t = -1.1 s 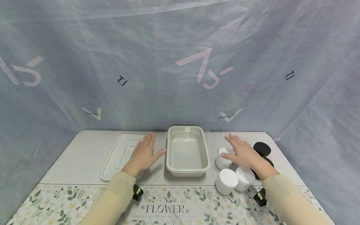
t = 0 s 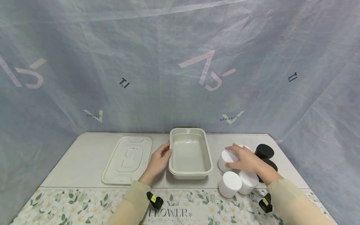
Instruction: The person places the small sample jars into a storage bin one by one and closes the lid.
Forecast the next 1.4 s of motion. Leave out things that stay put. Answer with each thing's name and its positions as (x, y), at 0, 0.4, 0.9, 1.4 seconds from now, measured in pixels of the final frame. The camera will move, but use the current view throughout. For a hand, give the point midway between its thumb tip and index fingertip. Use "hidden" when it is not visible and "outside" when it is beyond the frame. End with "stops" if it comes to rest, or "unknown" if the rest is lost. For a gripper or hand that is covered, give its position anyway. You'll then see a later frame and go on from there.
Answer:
white sample jar: (226, 161) (226, 161) (226, 154) (223, 144)
right hand: (227, 156) (226, 155) (226, 148) (221, 138)

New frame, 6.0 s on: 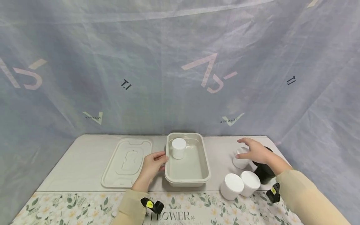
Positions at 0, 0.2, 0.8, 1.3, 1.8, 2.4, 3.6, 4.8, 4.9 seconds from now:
white sample jar: (241, 159) (241, 159) (240, 157) (236, 152) (228, 145) (215, 141) (196, 143) (192, 148) (193, 148)
right hand: (237, 148) (239, 150) (241, 154) (237, 147) (228, 140) (216, 136) (196, 138) (190, 145) (190, 145)

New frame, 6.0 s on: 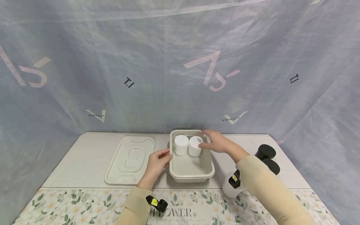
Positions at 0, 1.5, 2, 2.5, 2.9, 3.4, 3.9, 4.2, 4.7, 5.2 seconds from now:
white sample jar: (231, 187) (231, 187) (234, 184) (230, 171) (224, 156) (207, 148) (191, 151) (186, 152) (182, 156) (184, 155)
right hand: (200, 139) (231, 173) (231, 181) (228, 167) (221, 152) (205, 143) (189, 147) (185, 149) (181, 153) (189, 154)

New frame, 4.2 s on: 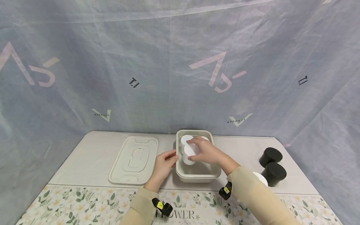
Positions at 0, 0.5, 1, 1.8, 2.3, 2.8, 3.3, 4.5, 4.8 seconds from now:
white sample jar: (260, 179) (260, 179) (260, 179) (260, 179) (260, 179) (260, 189) (254, 178) (212, 149) (208, 153)
right hand: (189, 150) (184, 154) (192, 155) (224, 161) (246, 170) (249, 183) (248, 174) (209, 146) (205, 151)

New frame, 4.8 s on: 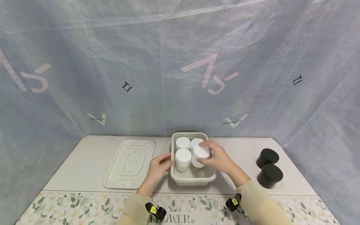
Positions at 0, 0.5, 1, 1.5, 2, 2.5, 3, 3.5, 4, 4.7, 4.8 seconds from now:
black sample jar: (267, 157) (267, 157) (267, 157) (267, 157) (267, 157) (267, 157) (264, 157) (265, 157) (259, 154) (233, 151) (230, 151)
right hand: (199, 153) (198, 156) (198, 157) (199, 159) (214, 153) (246, 150) (265, 151) (270, 153) (263, 149) (236, 147) (232, 147)

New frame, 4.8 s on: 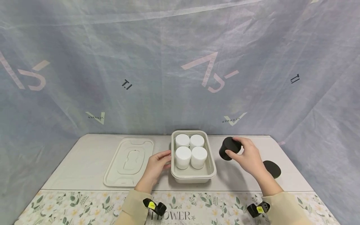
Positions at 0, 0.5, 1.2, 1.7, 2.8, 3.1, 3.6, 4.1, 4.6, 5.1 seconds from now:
black sample jar: (229, 148) (213, 149) (187, 162) (183, 166) stops
black sample jar: (272, 169) (272, 169) (272, 169) (272, 169) (272, 169) (272, 169) (268, 172) (261, 170) (241, 159) (217, 157)
right hand: (231, 145) (214, 146) (187, 161) (183, 168) (230, 155) (249, 156) (266, 163) (261, 162) (237, 152) (212, 151)

